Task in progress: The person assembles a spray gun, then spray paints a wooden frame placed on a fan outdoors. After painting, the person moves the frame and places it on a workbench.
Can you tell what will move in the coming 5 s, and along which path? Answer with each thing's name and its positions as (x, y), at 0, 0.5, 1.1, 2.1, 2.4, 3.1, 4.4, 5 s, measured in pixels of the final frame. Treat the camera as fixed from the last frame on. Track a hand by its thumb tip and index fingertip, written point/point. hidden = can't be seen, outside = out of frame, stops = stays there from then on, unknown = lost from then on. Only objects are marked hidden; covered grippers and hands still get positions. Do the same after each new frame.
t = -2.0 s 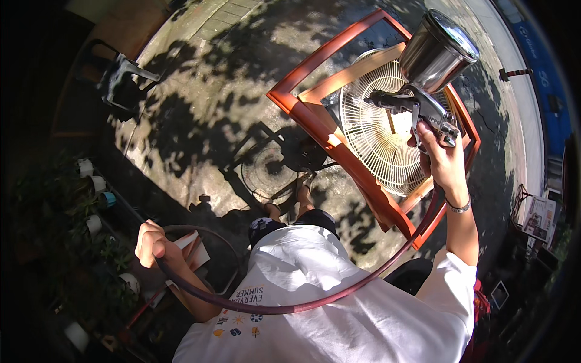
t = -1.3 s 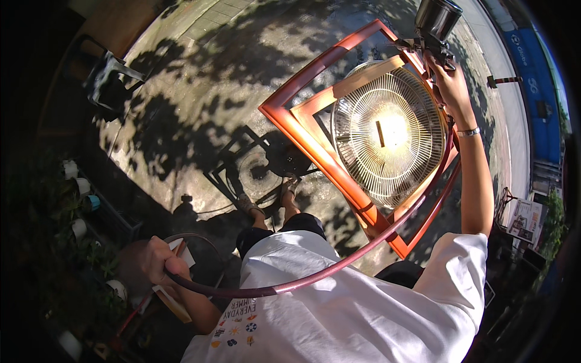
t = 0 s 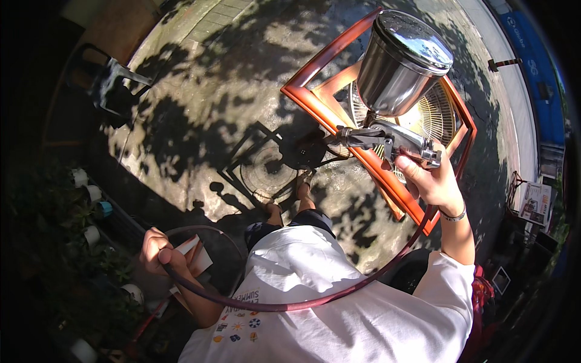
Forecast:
metal spray gun with paint cup: (392, 118) (447, 49) (447, 9) (463, 295) (457, 302) (480, 274) (520, 184) (456, 249)
maroon air hose: (313, 304) (366, 247) (393, 213) (367, 308) (386, 312) (428, 293) (452, 250) (393, 299)
red-brown wooden frame: (383, 113) (383, 113) (383, 113) (403, 114) (406, 118) (397, 115) (389, 117) (389, 117)
left hand: (168, 260)/(168, 248) (190, 258)/(185, 250) (230, 236)/(225, 249) (382, 200)/(378, 194) (386, 197)/(381, 196) (436, 180)/(431, 173) (362, 248)/(355, 258) (314, 273)/(309, 278)
right hand: (394, 161)/(395, 158) (440, 64)/(436, 76) (441, 19)/(440, 33) (444, 305)/(449, 288) (443, 309)/(448, 297) (470, 280)/(471, 271) (511, 191)/(506, 190) (443, 270)/(445, 266)

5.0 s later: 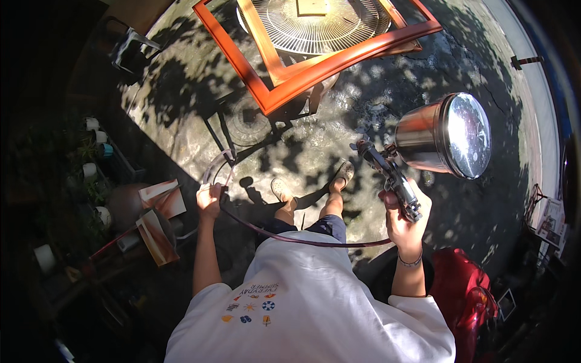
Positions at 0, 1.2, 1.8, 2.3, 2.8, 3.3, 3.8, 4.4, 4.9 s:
metal spray gun with paint cup: (407, 154) (505, 71) (496, 88) (359, 161) (452, 46) (504, 28) (492, 46) (332, 193) (465, 116)
maroon air hose: (304, 242) (396, 182) (344, 232) (259, 253) (302, 243) (393, 173) (361, 228) (239, 270) (306, 237)
left hand: (218, 184)/(218, 194) (253, 173)/(246, 187) (240, 166)/(235, 180) (194, 176)/(194, 187) (197, 178)/(197, 188) (225, 165)/(222, 179) (209, 173)/(209, 188) (167, 193)/(172, 205) (186, 178)/(183, 189)
right hand: (383, 195)/(389, 189) (495, 82)/(490, 81) (489, 123)/(480, 129) (328, 224)/(345, 220) (442, 80)/(440, 92) (495, 38)/(495, 59) (484, 64)/(480, 80) (313, 241)/(323, 231) (442, 135)/(438, 135)

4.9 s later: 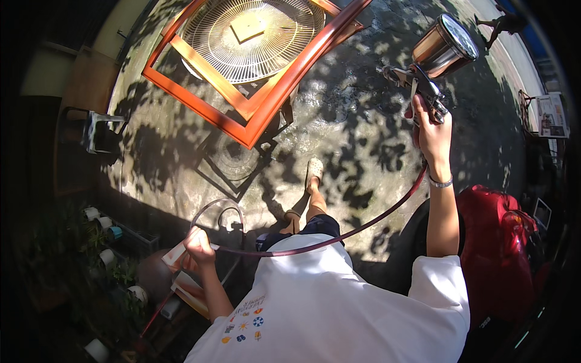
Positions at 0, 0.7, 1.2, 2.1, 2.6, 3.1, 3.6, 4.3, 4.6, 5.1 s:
metal spray gun with paint cup: (427, 71) outside (364, 77) outside (441, 46) (347, 223) (411, 200) (422, 130) (426, 131) (433, 189)
maroon air hose: (331, 241) (388, 174) (286, 281) (344, 181) (328, 226) (256, 263) (295, 242) (352, 191) (340, 197) (304, 227)
left hand: (204, 232)/(205, 243) (242, 211)/(242, 223) (196, 224)/(198, 234) (205, 218)/(208, 230) (214, 213)/(214, 224) (204, 210)/(209, 214) (209, 104)/(218, 97) (197, 92)/(209, 84) (210, 97)/(218, 89) (241, 97)/(253, 84)
right hand: (413, 99)/(410, 99) outside/(439, 3) (362, 141)/(362, 136) outside/(426, 18) (431, 69)/(424, 76) (336, 260)/(336, 248) (390, 228)/(384, 213) (407, 159)/(401, 165) (409, 159)/(400, 164) (410, 209)/(408, 192)

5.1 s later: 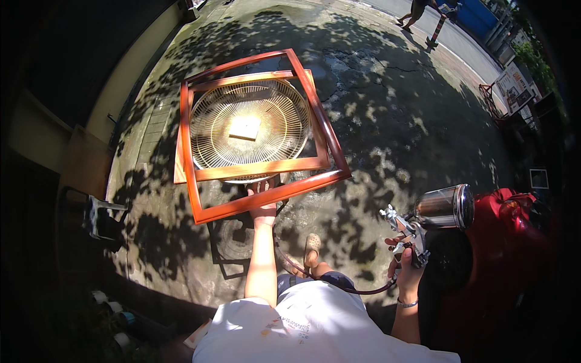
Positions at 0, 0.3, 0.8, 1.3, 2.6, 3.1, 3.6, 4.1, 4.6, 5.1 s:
metal spray gun with paint cup: (419, 225) (419, 235) (427, 202) (439, 172) (447, 114) (403, 173) (361, 259) (386, 186) (415, 116) (394, 182)
maroon air hose: (331, 284) (337, 293) (364, 267) (385, 239) (391, 228) (355, 282) (319, 324) (339, 299) (363, 236) (342, 295)
left hand: (247, 189)/(255, 177) (259, 185)/(269, 172) (271, 175)/(278, 162) (274, 172)/(284, 157) (300, 254)/(296, 264) (265, 276)/(262, 290) (242, 303)/(242, 315) (250, 295)/(249, 305) (270, 272)/(269, 285) (249, 280)/(249, 292)
right hand: (407, 246)/(402, 234) (406, 256)/(402, 245) (415, 223)/(408, 215) (435, 194)/(425, 181) (441, 130)/(436, 131) (398, 199)/(399, 202) (362, 284)/(361, 279) (380, 211)/(379, 212) (407, 129)/(403, 135) (390, 206)/(387, 206)

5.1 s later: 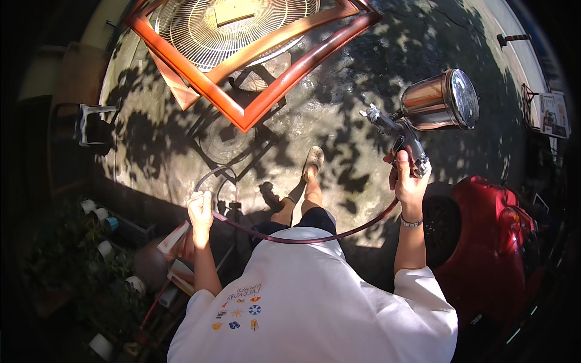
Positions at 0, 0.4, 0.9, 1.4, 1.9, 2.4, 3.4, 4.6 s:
metal spray gun with paint cup: (414, 120) (335, 201) (434, 93) (484, 27) (420, 68) (342, 115) (431, 120) hidden
maroon air hose: (304, 241) (267, 258) (315, 232) (379, 190) (302, 254) (254, 269) (291, 244) (127, 198)
left hand: (209, 192)/(207, 206) (191, 209)/(190, 221) (205, 206)/(207, 221) (246, 191)/(243, 205) (205, 193)/(206, 206) (180, 195)/(181, 206) (182, 188)/(183, 203) (102, 208)/(100, 213)
right hand: (399, 149)/(395, 146) (323, 243)/(329, 230) (417, 119)/(411, 122) (477, 42)/(471, 47) (412, 113)/(408, 123) (333, 165)/(342, 171) (418, 143)/(410, 143) unknown

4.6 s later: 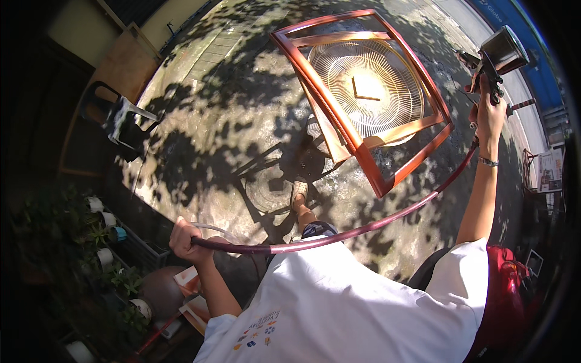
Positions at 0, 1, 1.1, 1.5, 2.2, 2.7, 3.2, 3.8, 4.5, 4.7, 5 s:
metal spray gun with paint cup: (490, 64) (380, 24) (385, 21) (419, 18) (375, 4) outside (427, 9) (369, 33) (417, 229) (423, 267) (439, 284)
maroon air hose: (350, 234) (317, 114) (317, 111) (340, 98) (296, 115) (301, 120) (339, 89) (290, 179) (284, 252) (300, 273) (355, 304)
left hand: (223, 235)/(196, 238) (190, 127)/(168, 144) (194, 126)/(170, 141) (234, 122)/(199, 129) (191, 127)/(173, 141) (178, 137)/(163, 151) (215, 142)/(187, 145) (165, 151)/(171, 170) (292, 139)/(297, 141) (312, 142)/(317, 143) (316, 133)/(317, 136)
right hand: (484, 77)/(474, 82) (376, 43)/(377, 50) (380, 39)/(382, 46) (411, 27)/(414, 38) (374, 16)/(374, 27) (347, 4)/(351, 16) (416, 13)/(417, 27) (365, 47)/(362, 61) (381, 246)/(380, 234) (396, 283)/(390, 274) (417, 297)/(413, 288)

